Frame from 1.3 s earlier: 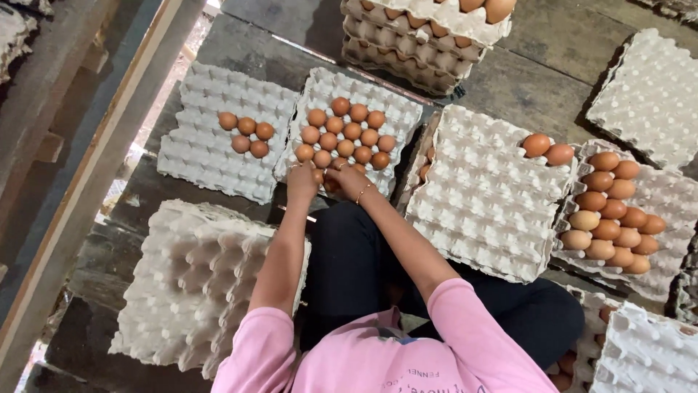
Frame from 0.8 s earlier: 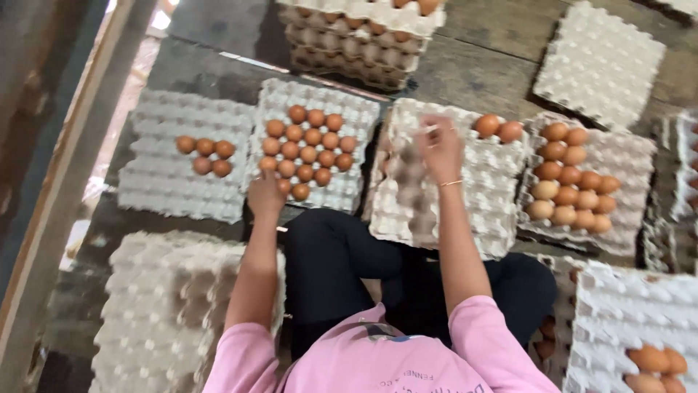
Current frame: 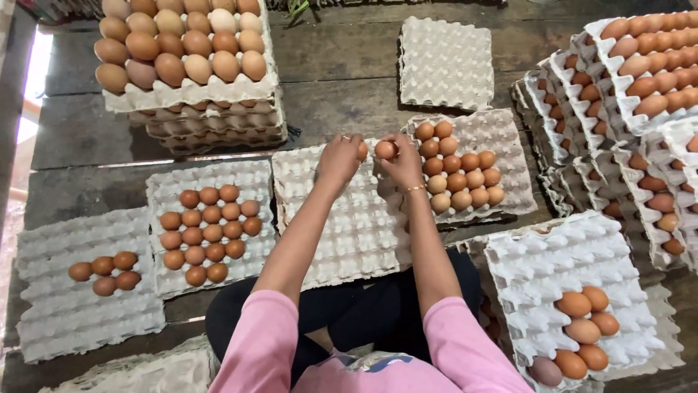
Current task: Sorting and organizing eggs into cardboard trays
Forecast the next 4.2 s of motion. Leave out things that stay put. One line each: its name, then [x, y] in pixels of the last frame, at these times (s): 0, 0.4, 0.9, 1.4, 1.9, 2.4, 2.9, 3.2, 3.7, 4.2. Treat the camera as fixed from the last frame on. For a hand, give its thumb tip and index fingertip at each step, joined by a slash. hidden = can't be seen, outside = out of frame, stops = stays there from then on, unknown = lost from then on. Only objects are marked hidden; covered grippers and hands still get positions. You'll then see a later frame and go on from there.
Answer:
brown egg: [360, 151] [317, 188] [229, 247] [154, 286] [184, 272] [183, 272] [184, 272] [184, 271] [179, 275] [179, 275]
pinkish-brown egg: [385, 150] [357, 186] [265, 233] [222, 253] [200, 247] [163, 199] stops
left hand: [356, 162]/[359, 139] [331, 192]/[325, 180] [206, 236]/[213, 239] [140, 276]/[148, 269] [196, 275]/[169, 268] [183, 274]/[168, 274] [187, 272]/[167, 274] [191, 273]/[168, 274] [185, 276]/[167, 276] [184, 277]/[168, 274]
right hand: [380, 159]/[382, 137] [347, 195]/[349, 175] [269, 209]/[256, 220] [211, 235]/[219, 239] [191, 244]/[199, 232] [162, 212]/[157, 191] [177, 202]/[170, 200] [193, 206]/[194, 189] [279, 252]/[297, 218] [281, 248]/[297, 215]

